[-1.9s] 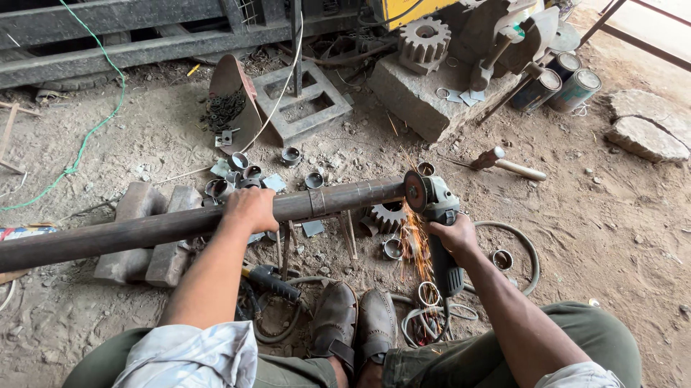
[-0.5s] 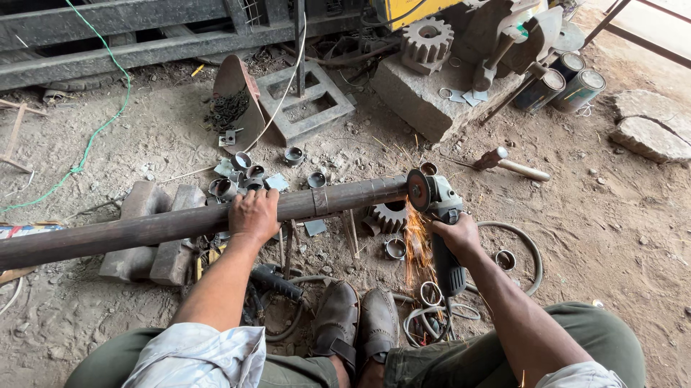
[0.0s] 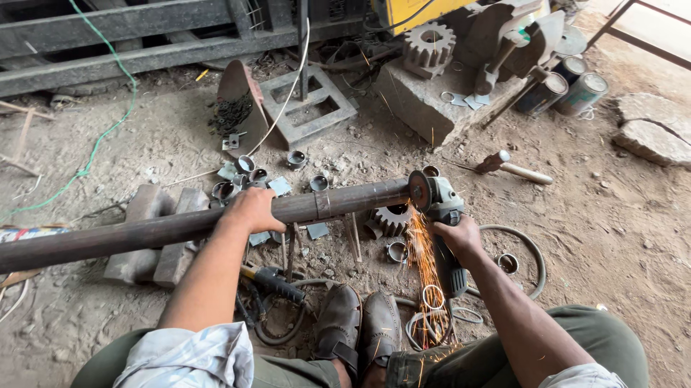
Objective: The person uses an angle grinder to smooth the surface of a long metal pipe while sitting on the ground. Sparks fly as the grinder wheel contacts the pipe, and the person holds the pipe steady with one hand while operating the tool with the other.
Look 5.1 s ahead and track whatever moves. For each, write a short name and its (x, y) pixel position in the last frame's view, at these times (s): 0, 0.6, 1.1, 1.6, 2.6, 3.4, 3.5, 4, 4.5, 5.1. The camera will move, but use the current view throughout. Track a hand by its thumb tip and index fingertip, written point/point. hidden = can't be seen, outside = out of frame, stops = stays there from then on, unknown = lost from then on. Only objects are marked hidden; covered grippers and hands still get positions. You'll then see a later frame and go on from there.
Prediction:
left hand: (286, 229)/(275, 201) (278, 221)/(273, 199) (278, 221)/(274, 198) (280, 226)/(276, 204) (276, 222)/(274, 203) (277, 222)/(274, 204) (275, 223)/(275, 206) (279, 226)/(274, 198) (280, 227)/(275, 206) (270, 214)/(275, 199)
right hand: (425, 225)/(434, 223) (425, 225)/(434, 226) (423, 231)/(435, 234) (427, 231)/(430, 232) (426, 234)/(429, 234) (420, 236)/(430, 236) (420, 236)/(430, 237) (418, 236)/(427, 237) (419, 232)/(427, 236) (422, 231)/(427, 231)

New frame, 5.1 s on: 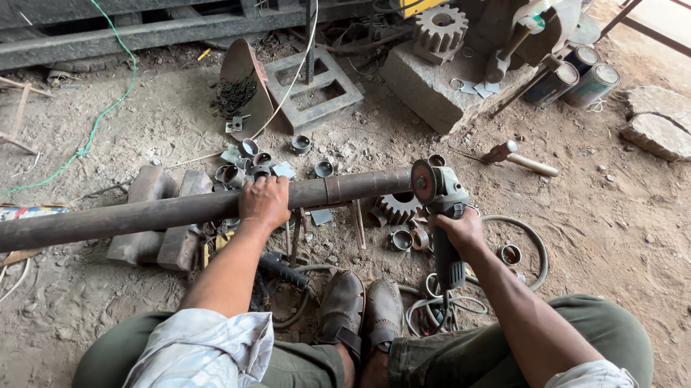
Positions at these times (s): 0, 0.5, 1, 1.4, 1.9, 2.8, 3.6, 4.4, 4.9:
left hand: (275, 198)/(281, 183) (289, 213)/(283, 188) (277, 198)/(282, 184) (281, 202)/(283, 182) (281, 204)/(283, 185) (281, 203)/(281, 183) (282, 203)/(282, 183) (292, 216)/(286, 185) (282, 202)/(285, 183)

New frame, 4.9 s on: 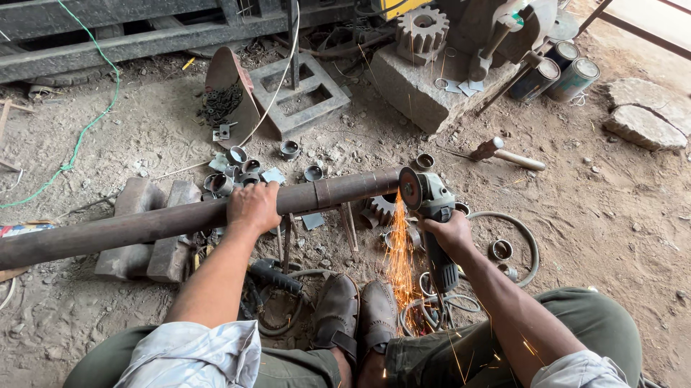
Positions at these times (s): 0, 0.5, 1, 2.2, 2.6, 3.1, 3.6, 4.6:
left hand: (271, 208)/(273, 189) (268, 202)/(274, 188) (269, 203)/(273, 187) (272, 212)/(272, 195) (265, 204)/(270, 189) (266, 201)/(270, 187) (279, 222)/(271, 193) (266, 205)/(270, 189)

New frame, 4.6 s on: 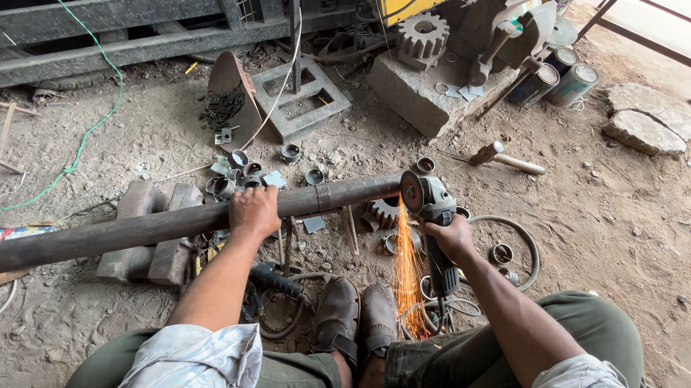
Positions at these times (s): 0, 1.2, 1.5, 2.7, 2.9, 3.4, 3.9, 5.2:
left hand: (268, 208)/(271, 192) (280, 219)/(277, 197) (271, 207)/(276, 195) (278, 218)/(276, 195) (281, 222)/(273, 194) (271, 213)/(274, 195) stops

